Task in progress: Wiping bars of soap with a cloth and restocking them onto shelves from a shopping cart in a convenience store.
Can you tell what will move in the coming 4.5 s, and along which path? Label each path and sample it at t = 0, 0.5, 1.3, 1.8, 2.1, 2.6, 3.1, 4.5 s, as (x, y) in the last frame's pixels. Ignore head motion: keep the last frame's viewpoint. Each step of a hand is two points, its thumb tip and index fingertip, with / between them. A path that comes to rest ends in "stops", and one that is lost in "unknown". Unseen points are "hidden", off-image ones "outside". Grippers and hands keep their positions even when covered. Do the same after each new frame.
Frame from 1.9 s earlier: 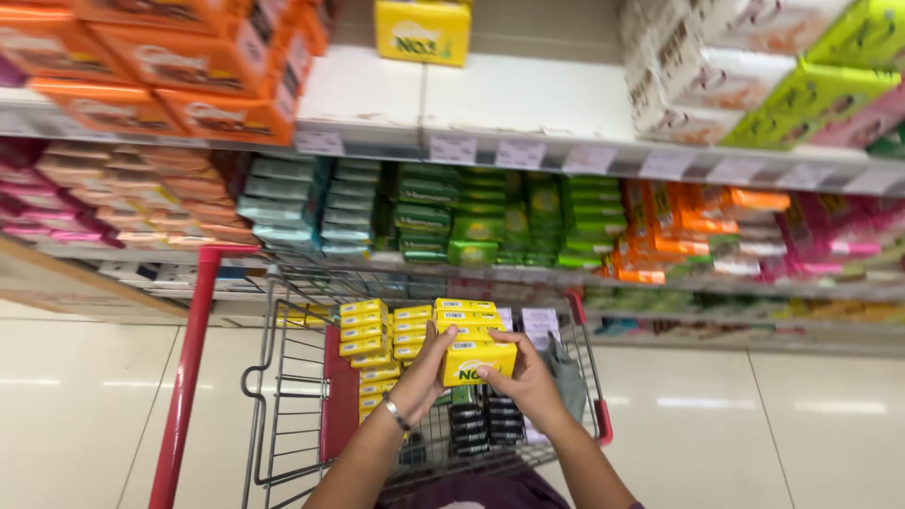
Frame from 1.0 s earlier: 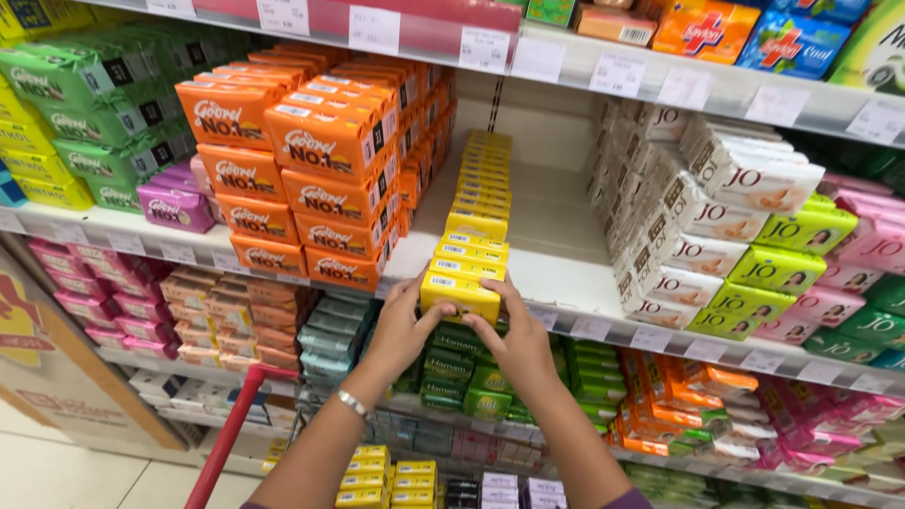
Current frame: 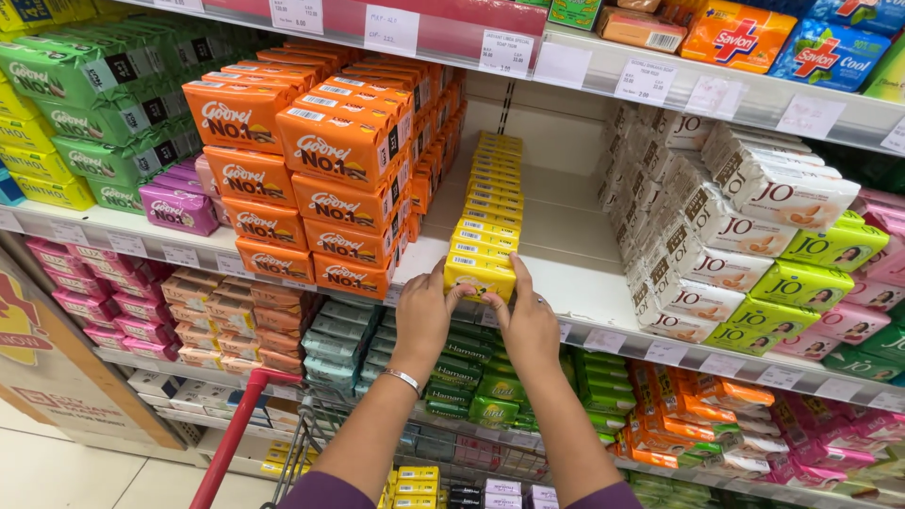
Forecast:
yellow soap multipack: (481, 263) (462, 288) stops
yellow soap multipack: (367, 484) (367, 484) (367, 484) (354, 477) (355, 481) (361, 485) (392, 487) (534, 494)
left hand: (475, 288)/(444, 257) (464, 329)/(428, 283) outside outside outside outside outside outside
right hand: (486, 296)/(518, 257) (491, 322)/(516, 288) outside/(388, 493) outside outside outside outside outside

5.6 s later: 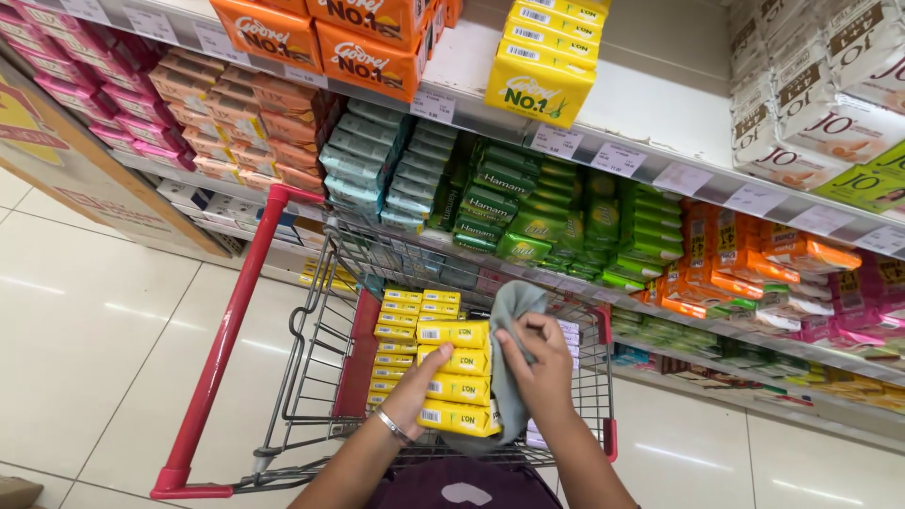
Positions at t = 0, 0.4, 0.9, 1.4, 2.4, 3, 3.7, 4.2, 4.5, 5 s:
yellow soap multipack: (455, 376) (461, 383) (478, 383) (462, 387) (462, 366) (469, 361) (474, 349) (466, 346) (466, 346) (484, 368)
grey cloth: (511, 353) (518, 374) (529, 399) (501, 389) (502, 384) (517, 387) (517, 395) (519, 373) (512, 378) (520, 377)
left hand: (446, 347)/(467, 349) (465, 370)/(464, 345) (483, 417)/(468, 349) (481, 424)/(466, 351) (448, 323)/(487, 328) (441, 318)/(484, 320) (455, 320)/(491, 320) (446, 320)/(477, 324) (452, 326)/(485, 328) (459, 351)/(489, 350)
right hand: (496, 346)/(502, 331) (511, 363)/(512, 350) (514, 381)/(519, 365) (494, 398)/(493, 364) (490, 360)/(498, 338) (494, 369)/(497, 345) (515, 344)/(520, 339) (498, 379)/(509, 349) (500, 379)/(510, 355) (513, 354)/(518, 338)

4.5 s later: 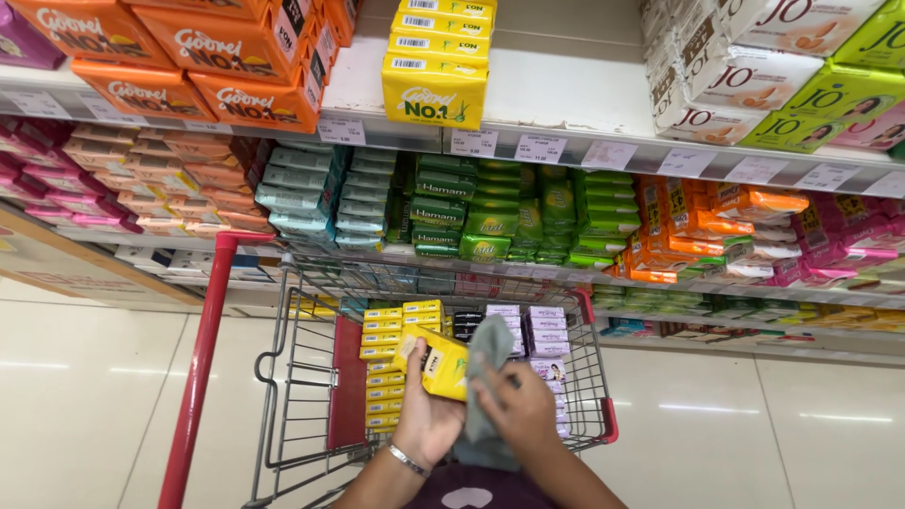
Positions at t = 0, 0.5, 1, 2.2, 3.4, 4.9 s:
yellow soap multipack: (436, 362) (456, 381) (447, 383) (438, 387) (438, 357) (414, 415)
grey cloth: (488, 385) (494, 383) (488, 380) (476, 387) (451, 401) (446, 405)
left hand: (417, 344)/(453, 339) (427, 369)/(460, 360) (426, 370)/(455, 363) (408, 358)/(446, 356) (406, 356)/(444, 350) (410, 379)/(445, 371)
right hand: (473, 390)/(479, 364) (479, 363)/(483, 345) (491, 336)/(487, 326) (458, 415)/(453, 390) (447, 414)/(430, 393) (437, 388)/(439, 362)

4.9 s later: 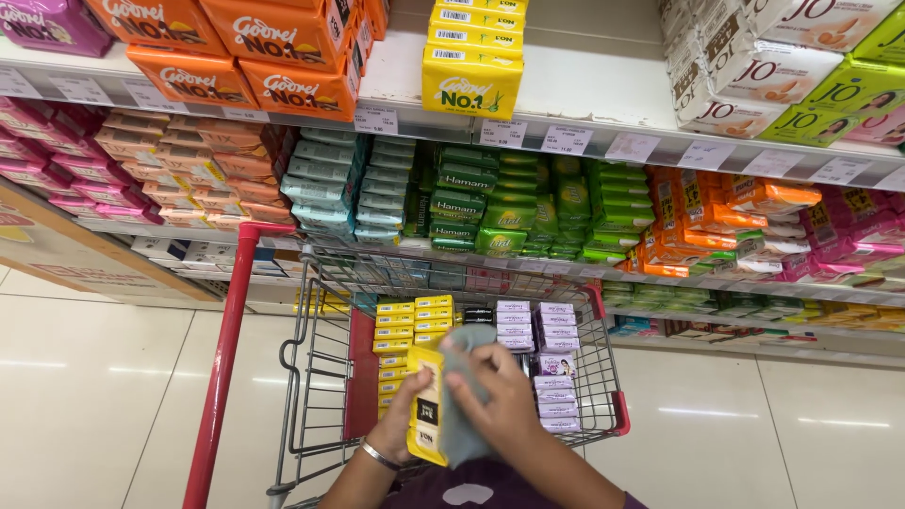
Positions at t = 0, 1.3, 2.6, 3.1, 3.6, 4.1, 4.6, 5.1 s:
yellow soap multipack: (428, 404) (433, 362) (522, 367) (549, 381) (521, 313) (495, 104) (478, 1) (481, 2)
grey cloth: (467, 389) (461, 380) (567, 406) (603, 383) (595, 397) stops
left hand: (425, 370)/(457, 363) (400, 355)/(456, 350) (502, 335)/(531, 355) (534, 344)/(558, 370) (493, 283)/(518, 295) (384, 86)/(422, 51) outside (441, 20)/outside
right hand: (454, 376)/(456, 351) (430, 412)/(422, 372) (618, 377)/(634, 380) (600, 381)/(608, 372) (517, 360)/(543, 311) (463, 188)/(517, 112) (450, 34)/outside (456, 40)/outside

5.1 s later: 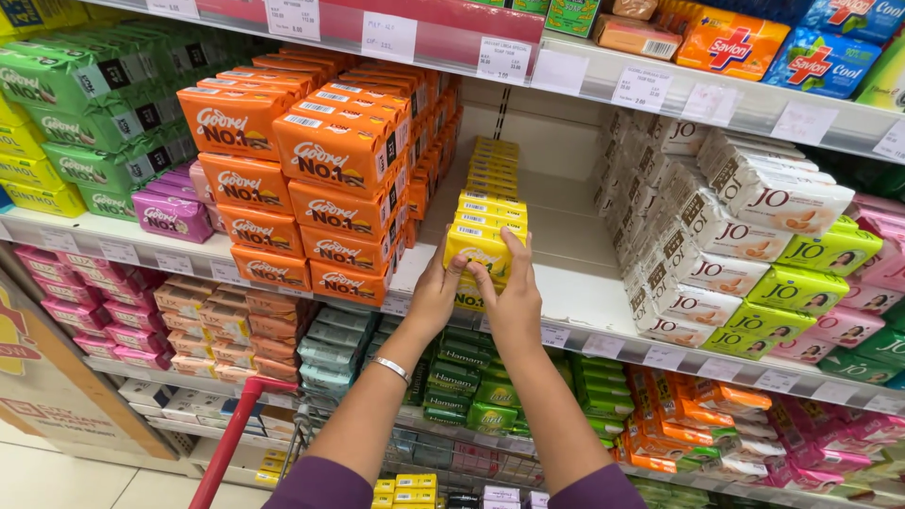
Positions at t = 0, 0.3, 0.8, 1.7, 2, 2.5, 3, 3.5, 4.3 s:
yellow soap multipack: (486, 238) (487, 233) (479, 265) stops
yellow soap multipack: (414, 492) (414, 492) (412, 505) outside outside outside outside outside outside
left hand: (462, 255)/(450, 225) (462, 261)/(446, 230) (432, 489)/(424, 456) outside outside outside outside outside outside
right hand: (471, 267)/(509, 231) (474, 286)/(515, 244) (432, 467)/(425, 439) outside outside outside outside outside outside

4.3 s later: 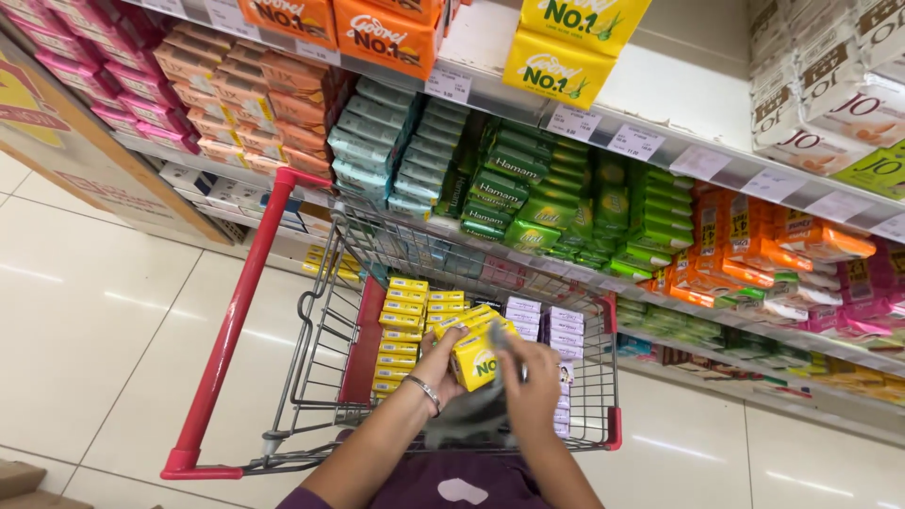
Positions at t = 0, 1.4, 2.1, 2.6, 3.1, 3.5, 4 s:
grey cloth: (484, 396) (480, 377) (518, 353) (534, 320) (498, 337) (498, 323) (528, 322)
left hand: (464, 329)/(443, 328) (444, 319)/(478, 322) (453, 327)/(484, 329) (467, 330)/(456, 309) (451, 312)/(469, 306) (442, 317)/(470, 321) (450, 305)/(483, 311)
right hand: (498, 360)/(499, 341) (494, 389)/(486, 375) (525, 348)/(519, 337) (558, 342)/(557, 328) (514, 383)/(497, 360) (504, 353)/(494, 322) (521, 349)/(520, 316)

